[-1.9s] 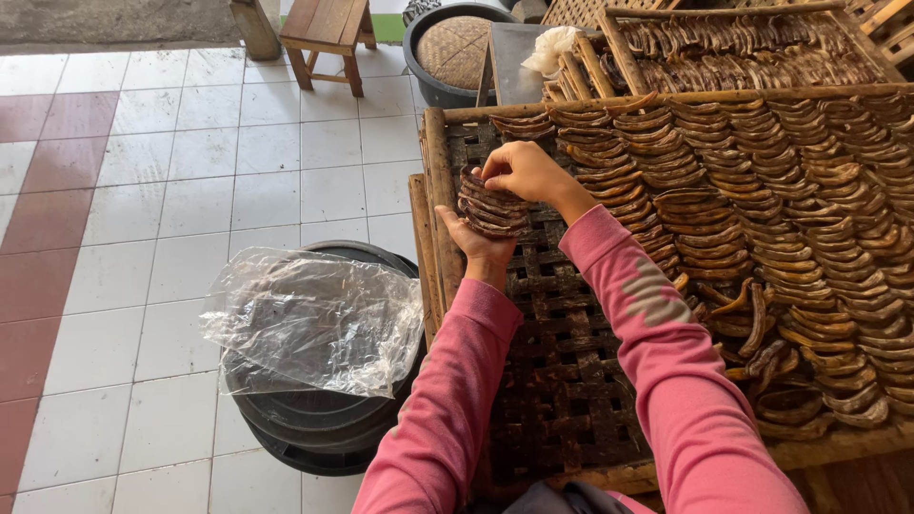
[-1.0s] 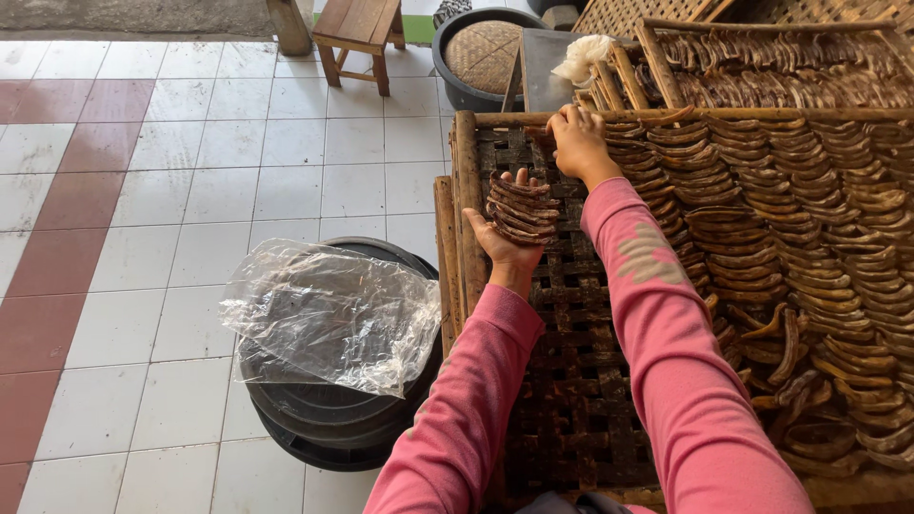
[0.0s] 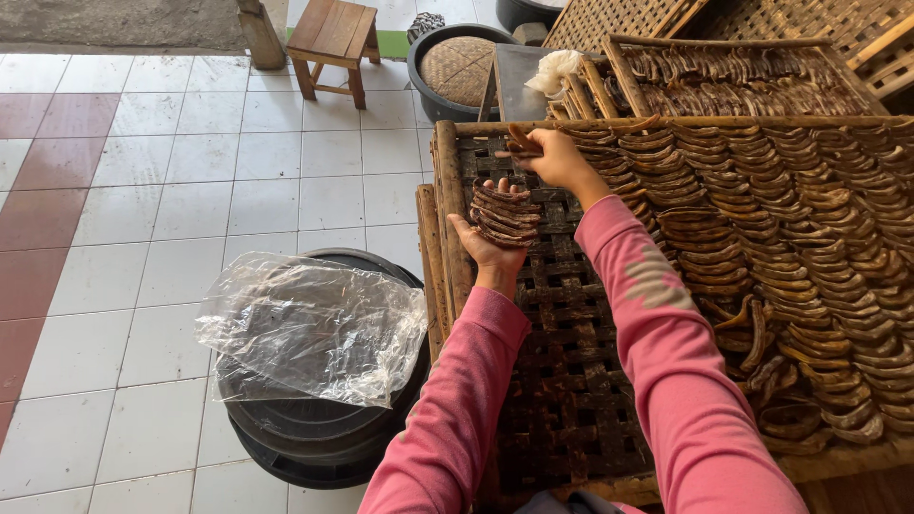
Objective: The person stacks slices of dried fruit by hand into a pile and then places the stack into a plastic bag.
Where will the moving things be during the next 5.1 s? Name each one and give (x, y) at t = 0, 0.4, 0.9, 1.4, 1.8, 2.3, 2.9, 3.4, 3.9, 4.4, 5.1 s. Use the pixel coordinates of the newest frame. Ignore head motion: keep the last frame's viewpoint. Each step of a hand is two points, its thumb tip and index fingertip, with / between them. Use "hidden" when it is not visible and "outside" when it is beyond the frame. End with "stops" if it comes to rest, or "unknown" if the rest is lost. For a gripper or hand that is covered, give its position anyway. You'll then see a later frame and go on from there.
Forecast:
stack of dried fruit slices: (504, 216) (506, 214) (515, 214) (505, 234) (464, 365) outside outside outside outside outside outside
curved brown dried fruit slice: (520, 140) (496, 165) (511, 157) (513, 340) outside outside outside hidden hidden hidden hidden
left hand: (447, 217)/(488, 179) (451, 214)/(498, 185) (455, 215)/(505, 185) (444, 240)/(502, 209) (406, 386)/(459, 336) outside outside outside outside outside outside
right hand: (521, 168)/(519, 151) (509, 188)/(503, 175) (514, 174)/(510, 161) (510, 278)/(502, 269) (500, 452)/(492, 443) outside outside outside outside outside outside

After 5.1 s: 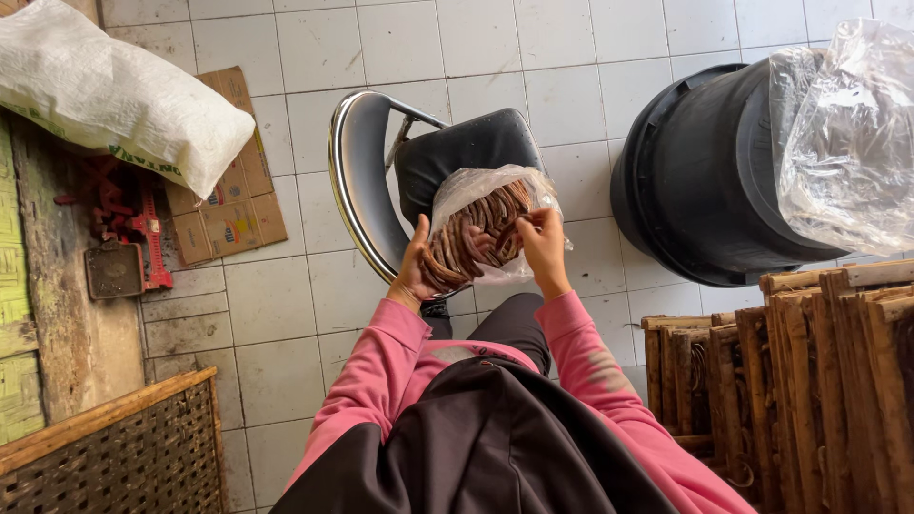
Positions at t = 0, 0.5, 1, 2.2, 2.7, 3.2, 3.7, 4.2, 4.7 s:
stack of dried fruit slices: (457, 254) (446, 239) (447, 234) (423, 235) (415, 233) (415, 232) (414, 230) (424, 229) (441, 229)
left hand: (416, 212)/(474, 227) (411, 202)/(465, 207) (425, 201)/(466, 204) (396, 192)/(447, 195) (382, 197)/(431, 193) (383, 195)/(432, 189) (382, 194)/(429, 189) (396, 191)/(443, 188) (407, 188)/(458, 184)
right hand: (520, 221)/(524, 215) (517, 193)/(523, 189) (515, 170)/(523, 170) (491, 210)/(486, 198) (474, 231)/(461, 227) (469, 258)/(483, 234) (464, 243)/(467, 225) (472, 249)/(474, 238) (487, 240)/(487, 235)

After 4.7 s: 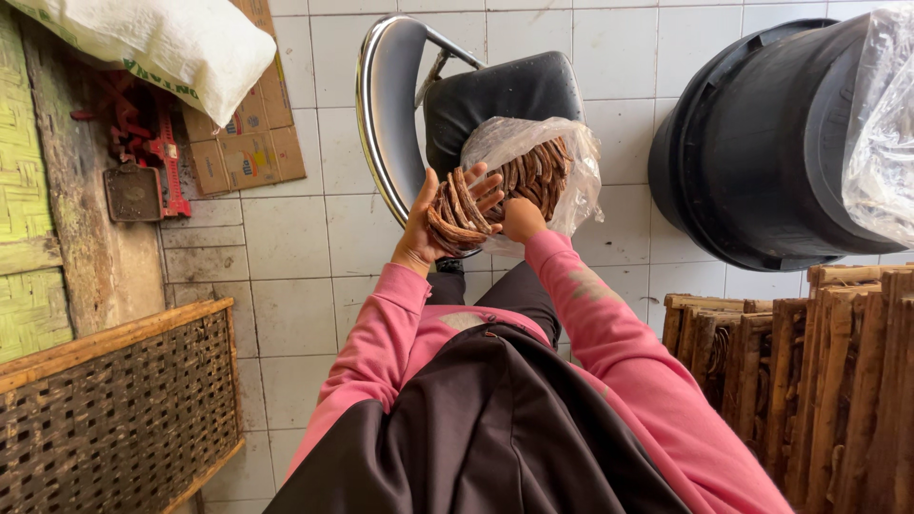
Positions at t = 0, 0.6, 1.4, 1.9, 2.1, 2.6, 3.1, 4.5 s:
stack of dried fruit slices: (460, 214) (477, 214) (470, 209) (482, 202) (476, 203) (476, 201) (461, 197) (468, 203)
left hand: (425, 167)/(482, 165) (433, 161)/(501, 170) (434, 156)/(503, 160) (439, 147)/(501, 147) (444, 150)/(503, 151) (427, 149)/(494, 143) (412, 151)/(476, 137) (428, 154)/(491, 148)
right hand: (504, 217)/(505, 211) (493, 182)/(496, 165) (478, 210)/(481, 201) (529, 192)/(526, 183) (482, 202)/(479, 177) (537, 176)/(546, 163) (497, 212)/(496, 208) (520, 223)/(516, 218)

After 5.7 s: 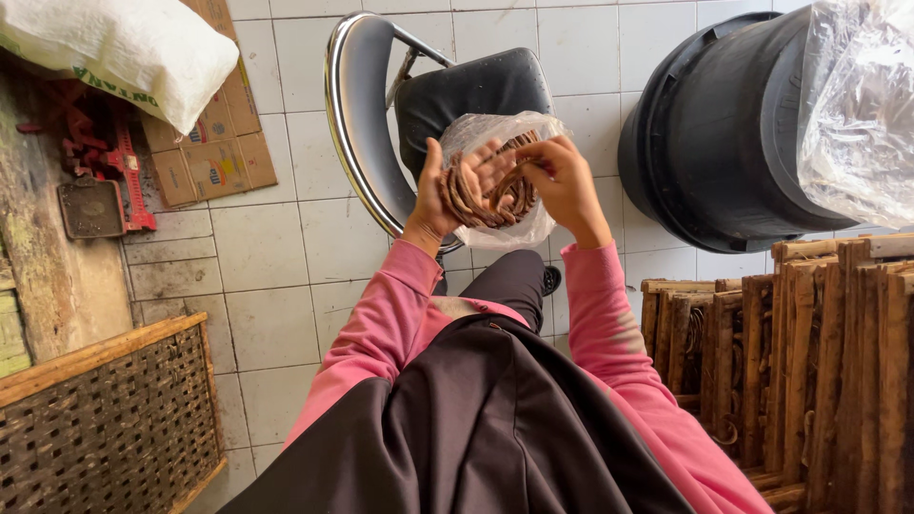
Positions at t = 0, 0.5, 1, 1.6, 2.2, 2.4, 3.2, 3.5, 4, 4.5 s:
stack of dried fruit slices: (470, 197) (437, 186) (436, 190) (439, 190) (443, 191) (450, 190) (425, 186) (435, 193) (458, 195) (473, 206)
left hand: (424, 137)/(497, 142) (392, 136)/(457, 127) (394, 138)/(458, 131) (400, 139)/(463, 135) (410, 138)/(471, 137) (424, 135)/(483, 140) (389, 132)/(450, 122) (406, 138)/(466, 135) (434, 140)/(489, 145) (445, 145)/(505, 156)
right hand: (526, 167)/(519, 153) (497, 186)/(495, 184) (480, 199)/(479, 195) (479, 205)/(478, 200) (482, 189)/(486, 168) (507, 151)/(508, 136) (501, 174)/(495, 169) (491, 193)/(489, 186) (491, 189)/(493, 171) (473, 186)/(465, 165)

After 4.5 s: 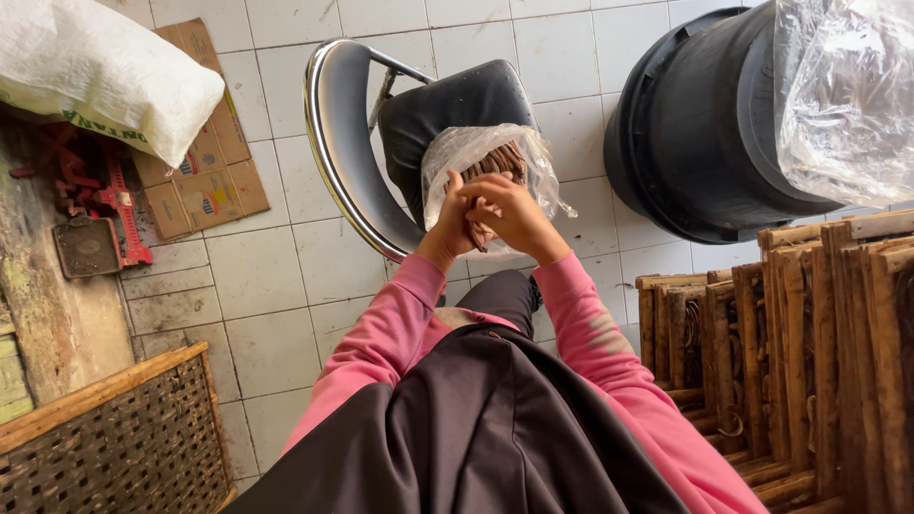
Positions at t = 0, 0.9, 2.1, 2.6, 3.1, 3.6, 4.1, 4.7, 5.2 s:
clear plastic bag of dried fruit: (490, 180) (474, 193) (495, 198) (500, 293) (500, 293) hidden hidden hidden hidden
left hand: (446, 169)/(505, 177) (445, 235)/(404, 198) (431, 226)/(411, 187) (437, 268)/(419, 228) (803, 413)/(859, 379) outside outside outside outside
right hand: (476, 211)/(468, 191) (493, 192)/(496, 192) (500, 216)/(510, 199) (762, 321)/(769, 305) outside outside outside outside outside

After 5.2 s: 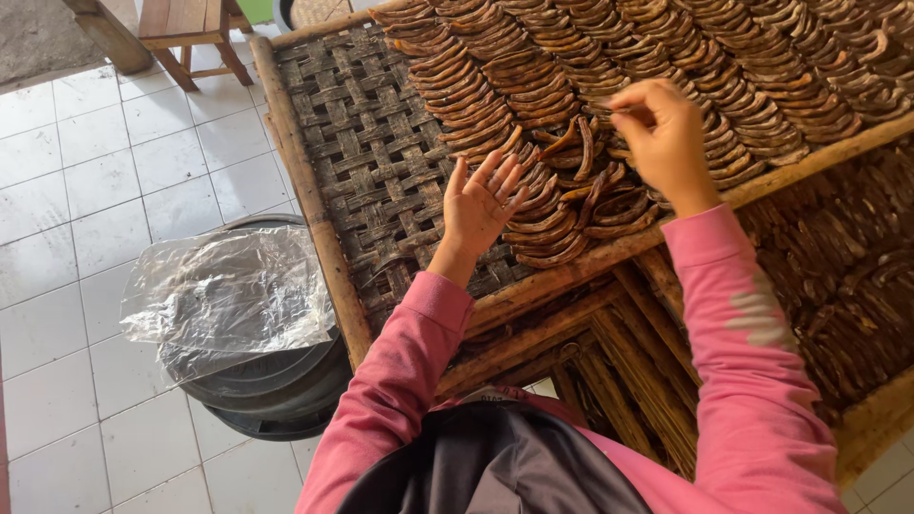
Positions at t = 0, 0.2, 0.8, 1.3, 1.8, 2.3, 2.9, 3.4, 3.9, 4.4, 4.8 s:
dark dried fruit slice: (617, 110) (502, 157) (447, 216) (448, 221) (450, 221) (455, 223) (459, 223) (463, 228) (453, 220) stops
thin dark dried fruit slice: hidden hidden (598, 198) (598, 198) (605, 180) (593, 146) (548, 174) (460, 199) (437, 211) (443, 205) (448, 203)
left hand: (457, 160)/(498, 149) (436, 166)/(494, 143) (401, 177)/(460, 133) (400, 181)/(457, 130) (402, 181)/(456, 133) (408, 176)/(464, 134) (419, 173)/(478, 132) (420, 171)/(484, 133) (415, 181)/(470, 140) (411, 176)/(472, 134) (406, 174)/(470, 128)
right hand: (606, 116)/(608, 112) (526, 173)/(533, 168) (462, 232)/(468, 225) (499, 209)/(501, 203) (595, 184)/(610, 164) (592, 177)/(599, 163) (561, 154)/(558, 142) (469, 205)/(459, 188) (444, 227)/(443, 205) (458, 214)/(451, 198) (474, 215)/(469, 208)

